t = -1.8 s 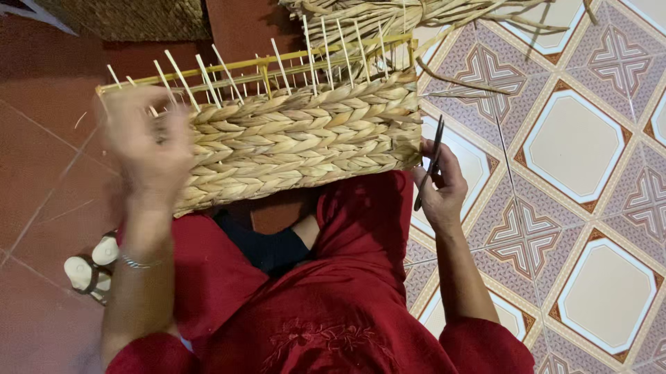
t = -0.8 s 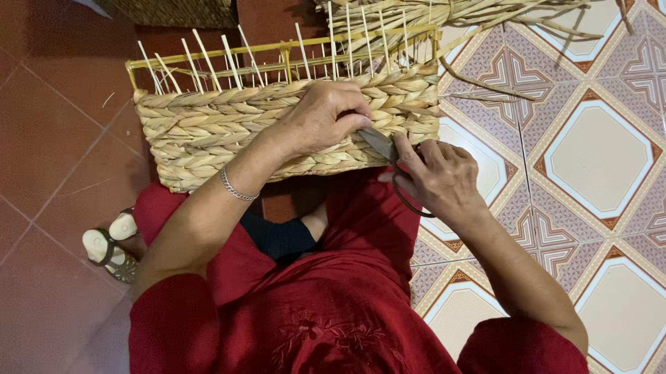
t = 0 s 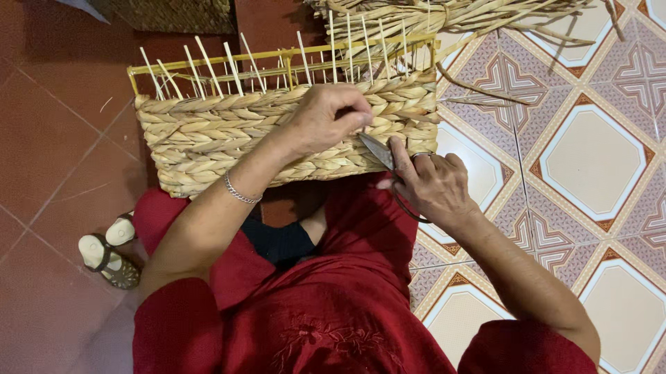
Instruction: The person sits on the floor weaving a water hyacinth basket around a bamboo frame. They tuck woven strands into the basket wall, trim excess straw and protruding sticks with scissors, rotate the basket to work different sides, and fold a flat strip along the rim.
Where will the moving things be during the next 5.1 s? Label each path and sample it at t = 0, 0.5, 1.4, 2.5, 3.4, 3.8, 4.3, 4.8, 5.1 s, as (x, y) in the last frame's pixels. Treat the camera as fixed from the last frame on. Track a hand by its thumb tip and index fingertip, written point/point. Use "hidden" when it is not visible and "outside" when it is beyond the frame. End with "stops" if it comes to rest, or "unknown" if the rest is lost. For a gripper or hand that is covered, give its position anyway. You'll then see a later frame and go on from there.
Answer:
woven water hyacinth basket: (288, 125) (274, 117) (248, 103) (241, 99) (238, 94) (237, 91) (231, 85) (237, 75) (253, 58)
black metal scissors: (395, 166) (460, 175) (432, 168) (400, 162) (434, 126) (413, 114) (402, 121) (467, 113) (447, 89)
left hand: (367, 117)/(363, 120) (389, 127)/(394, 128) (375, 125)/(370, 126) (360, 109)/(363, 113) (384, 80)/(376, 84) (386, 82)/(377, 76) (391, 46)/(387, 54) outside outside
right hand: (383, 181)/(395, 136) (441, 186)/(463, 152) (414, 179)/(433, 144) (386, 178)/(395, 131) (415, 145)/(434, 97) (388, 136)/(398, 76) (383, 137)/(399, 80) (447, 126)/(465, 80) (426, 112)/(448, 52)

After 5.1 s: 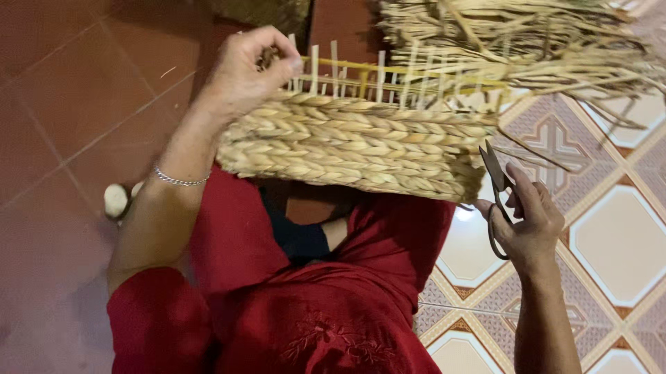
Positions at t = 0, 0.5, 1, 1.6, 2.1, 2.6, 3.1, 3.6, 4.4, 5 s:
woven water hyacinth basket: (359, 135) (351, 111) (351, 112) (358, 106) (353, 99) (351, 101) (354, 104) (371, 105) (344, 108) (355, 92)
black metal scissors: (502, 192) (412, 168) (343, 139) (334, 133) (350, 112) (303, 94) (336, 100) (507, 136) (499, 185) (491, 161)
left hand: (297, 64)/(293, 62) (222, 97)/(224, 87) (275, 118)/(272, 110) (284, 90)/(278, 94) (219, 88)/(216, 71) (233, 80)/(228, 81) (174, 43)/(175, 39) unknown
right hand: (479, 203)/(509, 166) (405, 187)/(411, 144) (348, 162)/(335, 116) (336, 153)/(323, 109) (342, 137)/(342, 86) (313, 122)/(291, 69) (324, 123)/(327, 82) (497, 144)/(504, 123) (508, 184)/(494, 174) (497, 158)/(485, 145)

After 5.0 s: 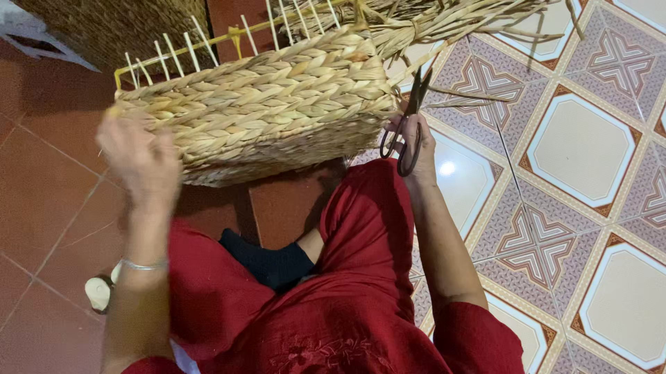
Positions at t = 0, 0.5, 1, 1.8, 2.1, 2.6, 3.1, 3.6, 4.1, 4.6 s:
woven water hyacinth basket: (255, 104) (270, 102) (270, 102) (270, 102) (270, 102) (270, 102) (272, 106) (252, 101) (211, 99) (205, 93)
black metal scissors: (411, 117) (439, 117) (414, 153) (417, 152) (415, 157) (407, 155) (446, 133) (412, 122) (339, 104) (373, 94)
left hand: (165, 127)/(143, 109) (388, 138)/(397, 128) (387, 132)/(394, 135) (378, 139)/(385, 146) (376, 140)/(381, 148) (383, 155)/(382, 165) (378, 152)/(381, 107) (298, 125)/(289, 84) (193, 169)/(132, 124) (131, 208)/(113, 178)
right hand: (413, 112)/(401, 104) (427, 119)/(429, 99) (401, 161)/(409, 136) (415, 150)/(400, 159) (408, 151)/(404, 167) (407, 152)/(394, 159) (453, 123)/(426, 128) (401, 103)/(394, 107) (323, 95)/(319, 91) (349, 104)/(351, 72)

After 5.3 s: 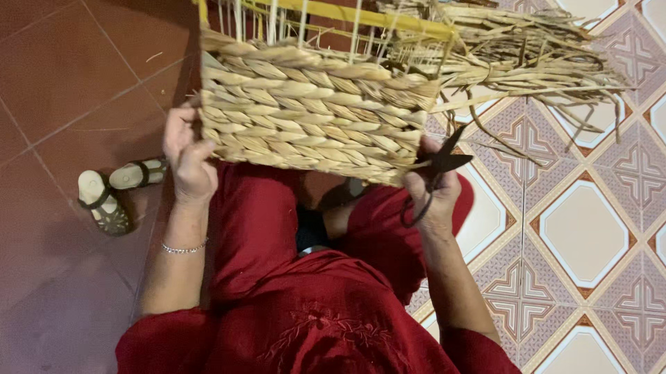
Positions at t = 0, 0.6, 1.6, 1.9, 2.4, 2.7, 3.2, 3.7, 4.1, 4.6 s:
woven water hyacinth basket: (315, 99) (299, 103) (295, 96) (293, 95) (292, 99) stops
black metal scissors: (435, 171) (455, 192) (401, 199) (399, 199) (444, 201) (426, 218) (390, 209) (386, 206) (382, 209) (376, 209)
left hand: (207, 145)/(205, 113) (232, 151)/(221, 135) (375, 170)/(367, 162) (376, 170)/(367, 163) (388, 188)/(391, 173) (390, 183)/(386, 176) (364, 192)/(359, 184) (363, 191)/(356, 183) (363, 189)/(356, 182) (357, 198)/(354, 192)
right hand: (408, 176)/(427, 143) (455, 195)/(439, 164) (426, 185)/(375, 209) (420, 184)/(377, 213) (485, 206)/(415, 201) (462, 220)/(395, 224) (416, 197)/(369, 227) (415, 198)/(365, 224) (409, 201)/(365, 229) (407, 196)/(360, 228)

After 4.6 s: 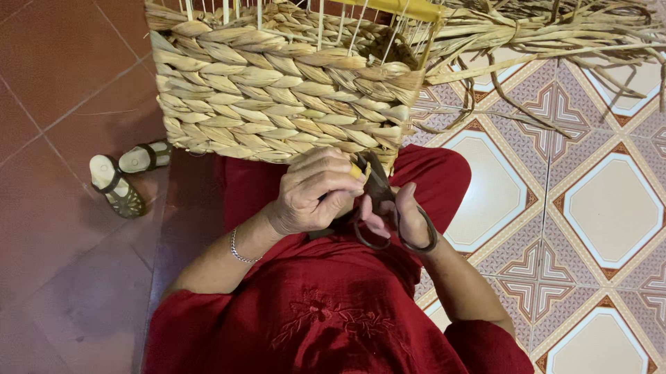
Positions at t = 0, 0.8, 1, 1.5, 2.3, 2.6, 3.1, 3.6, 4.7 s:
woven water hyacinth basket: (285, 83) (283, 83) (283, 84) (284, 82) (292, 49) (285, 38) (292, 32) (281, 28) (295, 57)
black metal scissors: (383, 197) (377, 198) (375, 199) (380, 201) (331, 140) (332, 98) (311, 99) (282, 92) (363, 102)
left hand: (359, 191)/(355, 185) (354, 190)/(350, 184) (354, 189)/(350, 185) (351, 199)/(348, 194) (184, 67)/(152, 33) (183, 59)/(161, 32) (205, 61)/(177, 56) (193, 62)/(160, 57) outside
right hand: (417, 184)/(366, 217) (410, 191)/(364, 220) (415, 194)/(363, 219) (404, 205)/(361, 213) (336, 166)/(320, 111) (332, 120)/(321, 67) (323, 124)/(292, 67) (296, 123)/(255, 53) (355, 131)/(355, 68)

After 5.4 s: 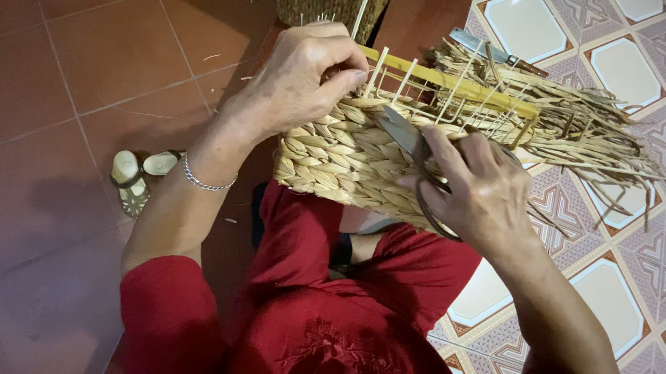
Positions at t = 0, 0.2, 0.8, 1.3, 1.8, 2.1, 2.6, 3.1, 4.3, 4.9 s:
black metal scissors: (421, 154) (402, 135) (392, 141) (392, 140) (386, 139) (418, 205) (480, 172) (466, 156) (435, 134) (451, 146)
left hand: (361, 74)/(354, 69) (365, 76)/(357, 72) (370, 82)/(361, 81) (369, 83)/(361, 82) (357, 63)/(352, 68) (283, 31)/(283, 14) (327, 103)/(314, 64) (327, 100)/(311, 55) (329, 99)/(317, 73) (325, 95)/(317, 68)
right hand: (416, 178)/(429, 131) (400, 163)/(405, 109) (379, 161)/(397, 103) (368, 166)/(394, 99) (367, 169)/(393, 102) (391, 237)/(415, 169) (450, 197)/(492, 152) (438, 177)/(478, 128) (403, 165)/(444, 102) (427, 183)/(461, 120)

